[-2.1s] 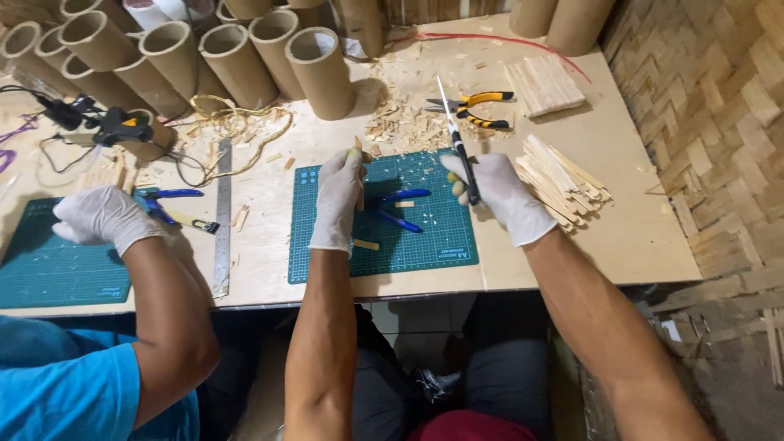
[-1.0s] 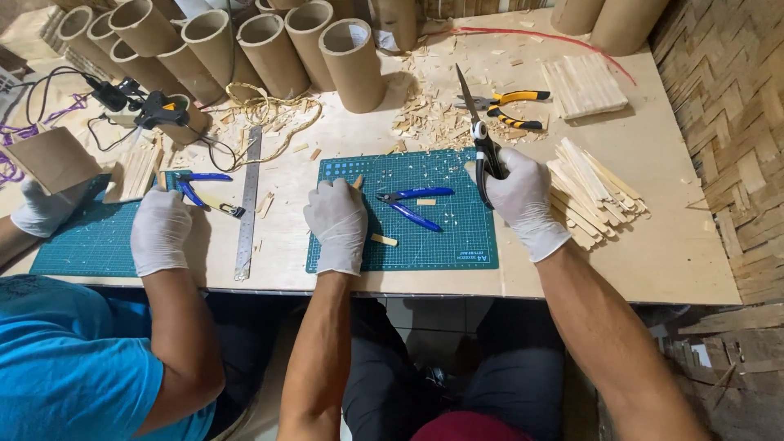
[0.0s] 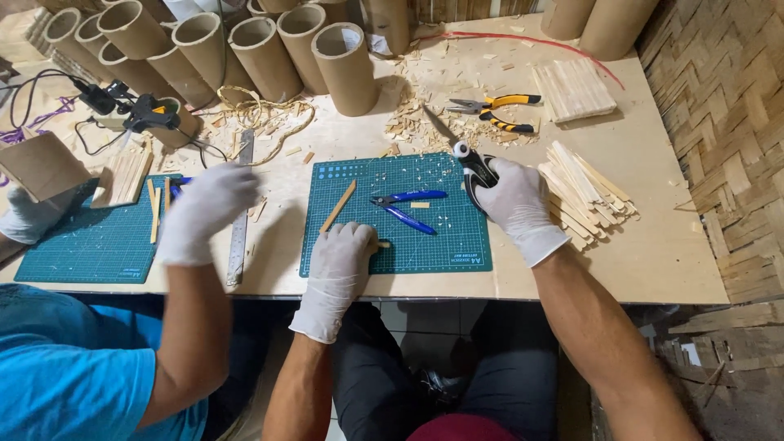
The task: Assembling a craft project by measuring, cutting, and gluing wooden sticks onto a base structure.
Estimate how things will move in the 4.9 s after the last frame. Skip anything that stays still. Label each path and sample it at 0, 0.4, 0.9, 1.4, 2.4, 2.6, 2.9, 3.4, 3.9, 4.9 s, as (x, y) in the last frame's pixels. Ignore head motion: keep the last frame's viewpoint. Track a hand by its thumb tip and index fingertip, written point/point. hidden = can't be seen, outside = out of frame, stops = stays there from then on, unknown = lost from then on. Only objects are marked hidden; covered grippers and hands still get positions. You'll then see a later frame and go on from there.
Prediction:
black and white scissors: (462, 151) (451, 174) (444, 191) (421, 187) stops
short pale wooden piece: (381, 245) (397, 238) (400, 235) (384, 228) (387, 215) (385, 217) (386, 212) (386, 219) (398, 191) (370, 228)
short brown wooden piece: hidden hidden hidden hidden (384, 218) (382, 220) (382, 217) (382, 223) (333, 228) (337, 233)
left hand: (378, 244)/(373, 244) (397, 245)/(394, 239) (397, 244)/(398, 230) (381, 237)/(377, 223) (394, 225)/(383, 207) (387, 222)/(377, 208) (384, 219)/(376, 206) (391, 222)/(382, 209) (327, 225)/(321, 219) (334, 229)/(323, 215)
right hand: (471, 183)/(485, 180) (474, 194)/(486, 186) (472, 215)/(487, 199) (446, 197)/(425, 198) (388, 221)/(387, 206) (389, 226)/(386, 209) (386, 222)/(390, 205) (391, 228)/(391, 207) (401, 199)/(399, 186) (413, 201)/(422, 198)

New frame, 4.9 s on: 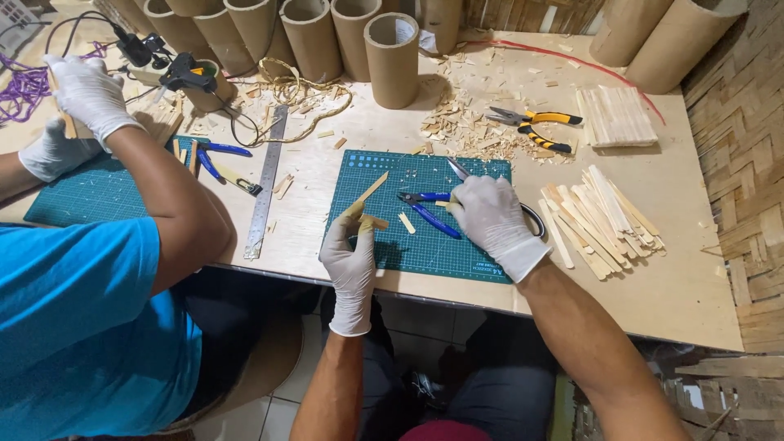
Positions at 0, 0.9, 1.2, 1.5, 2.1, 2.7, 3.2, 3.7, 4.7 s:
black and white scissors: (470, 183) (470, 183) (484, 189) (493, 194) (445, 212) (381, 222) (391, 176) (418, 147) (400, 188)
short light wooden piece: (443, 205) hidden hidden hidden hidden hidden (405, 226) (415, 204) (381, 200)
short brown wooden piece: (376, 223) (383, 219) (385, 211) (382, 213) (413, 237) (409, 244) (388, 221) (411, 206) (378, 205)
left hand: (374, 218)/(365, 202) (378, 221)/(371, 206) (384, 222)/(377, 216) (384, 217)/(372, 199) (419, 244)/(413, 236) (415, 256)/(417, 243) (399, 232)/(399, 207) (414, 215)/(422, 211) (379, 201)/(376, 208)
right hand: (449, 203)/(458, 201) (497, 217)/(506, 211) (498, 238)/(519, 220) (517, 230)/(535, 223) (424, 241)/(447, 219) (414, 234)/(423, 217) (408, 219)/(417, 190) (412, 206)/(424, 174) (435, 219)/(435, 205)

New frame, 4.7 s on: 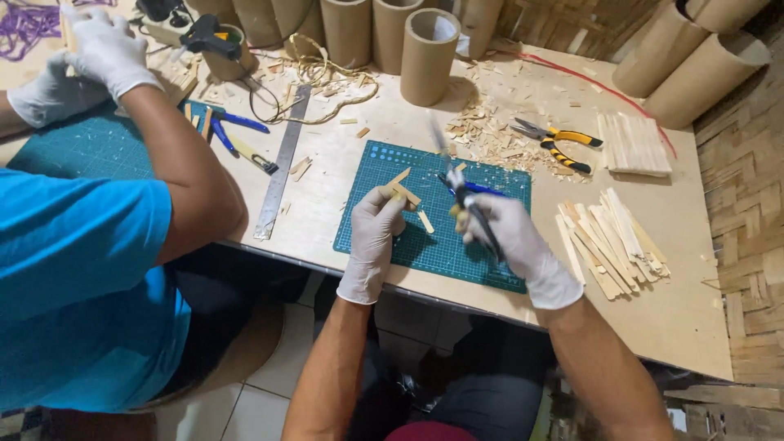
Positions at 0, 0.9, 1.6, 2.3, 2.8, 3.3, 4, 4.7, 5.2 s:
black and white scissors: (457, 183) (437, 234) (496, 294) (499, 297) (500, 298) (501, 298) (509, 307) (497, 297) (495, 299)
short light wooden piece: (405, 194) (405, 202) (468, 242) (479, 249) (481, 249) (481, 250) (470, 245) (479, 241) (484, 243)
short brown wooden piece: (404, 198) (405, 207) (471, 248) (483, 255) (488, 257) (486, 257) (470, 253) (480, 250) hidden
left hand: (405, 195)/(402, 201) (405, 206)/(399, 216) (476, 247)/(472, 260) (487, 258)/(480, 271) (489, 258)/(482, 273) (491, 258)/(483, 275) (470, 249)/(463, 264) (481, 263)/(479, 260) (479, 265)/(480, 269)
right hand: (458, 219)/(456, 205) (439, 272)/(444, 284) (489, 345)/(482, 337) (481, 343)/(497, 346) (484, 341)/(496, 342) (482, 341)/(499, 348) (503, 359)/(497, 348) (483, 343)/(489, 334) (486, 346)/(493, 345)

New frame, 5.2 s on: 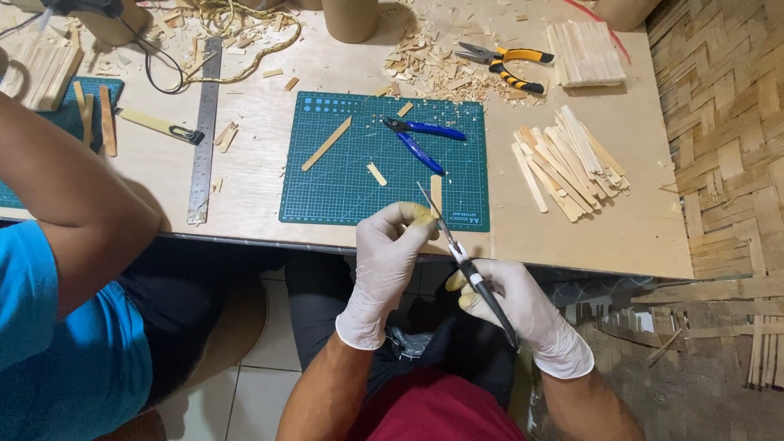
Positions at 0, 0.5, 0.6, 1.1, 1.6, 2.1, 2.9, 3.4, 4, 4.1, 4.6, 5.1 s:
black and white scissors: (458, 251) (454, 249) (454, 249) (449, 250) (448, 252) (445, 252) (525, 180) (543, 166) (533, 171) stops
short light wooden piece: (436, 195) (436, 200) (436, 200) (434, 203) (432, 204) (396, 167) (344, 114) hidden hidden hidden hidden hidden
left hand: (435, 220)/(436, 224) (435, 229)/(438, 233) (435, 229)/(437, 233) (430, 229)/(433, 232) (429, 230)/(432, 233) (427, 230)/(429, 234) (352, 172)/(357, 169) (353, 107)/(352, 97) (342, 107)/(342, 106) (349, 103)/(350, 100) (349, 124)/(342, 114) (346, 156)/(367, 114)
right hand: (454, 300)/(461, 297) (454, 297)/(466, 302) (453, 298)/(465, 301) (447, 300)/(456, 297) (444, 301)/(458, 301) (445, 296)/(464, 306) (487, 220)/(495, 209) (503, 196)/(506, 185) (498, 201)/(503, 189) stops

